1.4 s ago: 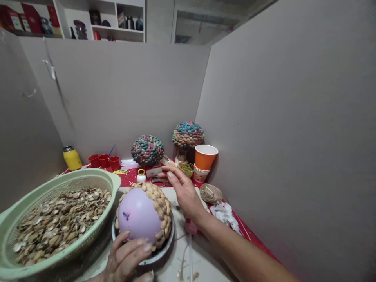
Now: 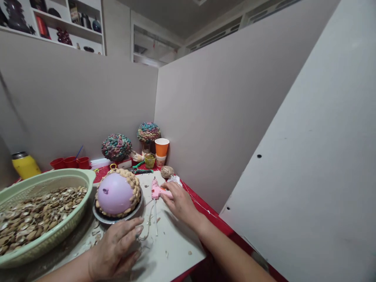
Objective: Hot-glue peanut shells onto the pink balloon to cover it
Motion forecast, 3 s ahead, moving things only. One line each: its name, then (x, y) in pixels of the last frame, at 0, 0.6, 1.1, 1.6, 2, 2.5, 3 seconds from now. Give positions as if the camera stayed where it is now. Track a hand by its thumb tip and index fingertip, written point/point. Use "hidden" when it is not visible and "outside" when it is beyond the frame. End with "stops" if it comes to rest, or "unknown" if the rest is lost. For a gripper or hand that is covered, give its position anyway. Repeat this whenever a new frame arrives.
pink hot glue gun: (159, 191) (155, 192) (172, 176) (162, 177) (161, 182) stops
left hand: (132, 247)/(141, 229) (133, 247)/(145, 232) (132, 246)/(143, 231) (123, 227)/(129, 213) (115, 200)/(99, 180) (129, 219)/(137, 204) (133, 219)/(140, 203)
right hand: (161, 193)/(159, 191) (162, 199)/(155, 187) (164, 176)/(162, 181) (152, 177)/(150, 182) (152, 181)/(147, 179) stops

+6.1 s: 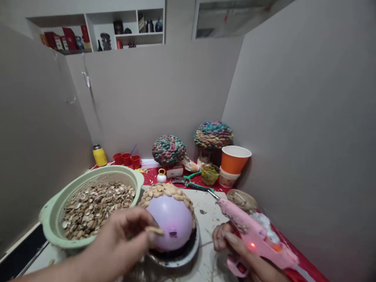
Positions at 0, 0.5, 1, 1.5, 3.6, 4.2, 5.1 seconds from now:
pink hot glue gun: (253, 235) (257, 272) (247, 263) (254, 242) hidden (229, 231) (228, 231)
single nut shell: (154, 230) (207, 264) (211, 264) outside (170, 188) (175, 192) (174, 191)
left hand: (155, 231)/(155, 235) (225, 273)/(203, 266) (217, 273)/(206, 259) outside (171, 188)/(167, 178) (172, 192)/(170, 181) (173, 193)/(167, 179)
right hand: (224, 233)/(219, 236) (220, 272)/(217, 261) (220, 258)/(222, 271) (229, 237)/(217, 240) unknown

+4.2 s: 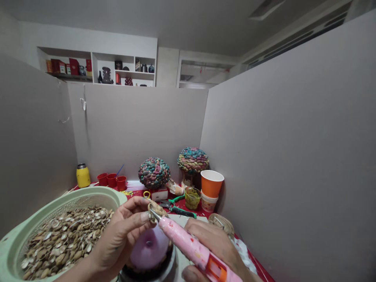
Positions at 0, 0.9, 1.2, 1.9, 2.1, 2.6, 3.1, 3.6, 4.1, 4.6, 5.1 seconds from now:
single nut shell: (153, 215) (153, 213) (154, 214) (154, 216) (154, 216) (153, 214) (152, 214) (151, 212) (149, 210) (148, 209) (147, 208)
left hand: (151, 214)/(150, 204) (152, 215)/(148, 202) (152, 216)/(149, 202) (152, 215)/(150, 201) (152, 216)/(150, 202) (151, 216)/(148, 201) (151, 214)/(147, 199) (150, 212)/(147, 197) (148, 211)/(145, 196) (147, 210)/(144, 195) (148, 210)/(142, 193)
right hand: (183, 274)/(190, 261) (183, 269)/(185, 256) (182, 268)/(186, 257) (181, 262)/(190, 257) (181, 260)/(187, 254) (182, 256)/(193, 258) (182, 259)/(195, 257) (181, 256)/(192, 258) (181, 256)/(185, 253) (183, 259)/(184, 251) (182, 260)/(191, 256)

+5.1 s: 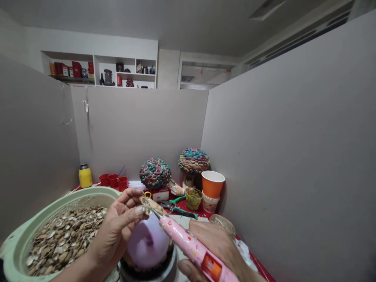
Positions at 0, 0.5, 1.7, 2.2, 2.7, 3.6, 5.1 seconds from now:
pink hot glue gun: (196, 251) (196, 252) (191, 246) (190, 245) (189, 248) (190, 250) (190, 253)
single nut shell: (146, 206) (145, 205) (151, 213) (151, 214) (152, 213) (149, 210) (145, 205)
left hand: (147, 209)/(141, 192) (146, 207)/(140, 191) (149, 213)/(146, 198) (150, 214)/(147, 199) (151, 214)/(148, 199) (148, 212)/(145, 197) (145, 206)/(141, 192)

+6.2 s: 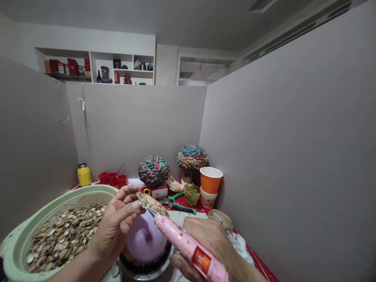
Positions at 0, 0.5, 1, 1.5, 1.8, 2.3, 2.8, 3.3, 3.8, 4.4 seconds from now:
balloon partly covered with shells: (146, 236) (146, 236) (146, 236) (146, 236) (146, 236) (146, 236) (121, 225) (125, 222) (132, 218) (144, 218)
pink hot glue gun: (188, 247) (189, 244) (196, 213) (203, 243) (202, 246) (197, 231) stops
single nut shell: (143, 201) (142, 201) (122, 195) (110, 195) (113, 194) (108, 191) (116, 191) (120, 193) (131, 203) (136, 231)
left hand: (142, 200)/(137, 187) (141, 201)/(136, 187) (119, 194)/(116, 179) (105, 192)/(105, 176) (108, 194)/(106, 175) (101, 190)/(101, 175) (109, 191)/(108, 176) (112, 193)/(112, 177) (129, 203)/(126, 192) (134, 235)/(136, 237)
right hand: (172, 250)/(186, 252) (175, 245)/(188, 247) (184, 217)/(197, 222) (206, 258)/(210, 248) (209, 255)/(209, 244) (155, 210)/(154, 187) (151, 211)/(146, 198) (155, 217)/(152, 198) (157, 218)/(155, 198) (155, 221)/(152, 203)

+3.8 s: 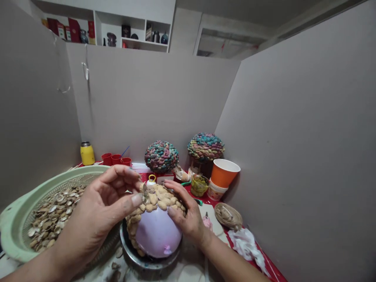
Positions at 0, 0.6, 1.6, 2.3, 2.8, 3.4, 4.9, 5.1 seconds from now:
balloon partly covered with shells: (156, 222) (169, 222) (171, 221) (171, 219) (166, 223) (152, 225) (144, 223) (143, 223)
single nut shell: (145, 193) (146, 221) (148, 220) (148, 220) (148, 224) (148, 224) hidden hidden
left hand: (143, 194)/(139, 180) (144, 226)/(146, 230) (144, 226)/(153, 223) (143, 227)/(153, 223) (133, 205)/(141, 192) (141, 208)/(150, 194) stops
right hand: (168, 209)/(166, 187) (166, 212)/(163, 191) (166, 213)/(163, 191) (166, 213)/(163, 192) (168, 213)/(164, 193) (169, 216)/(165, 198) (155, 237)/(144, 229) (154, 234)/(143, 229)

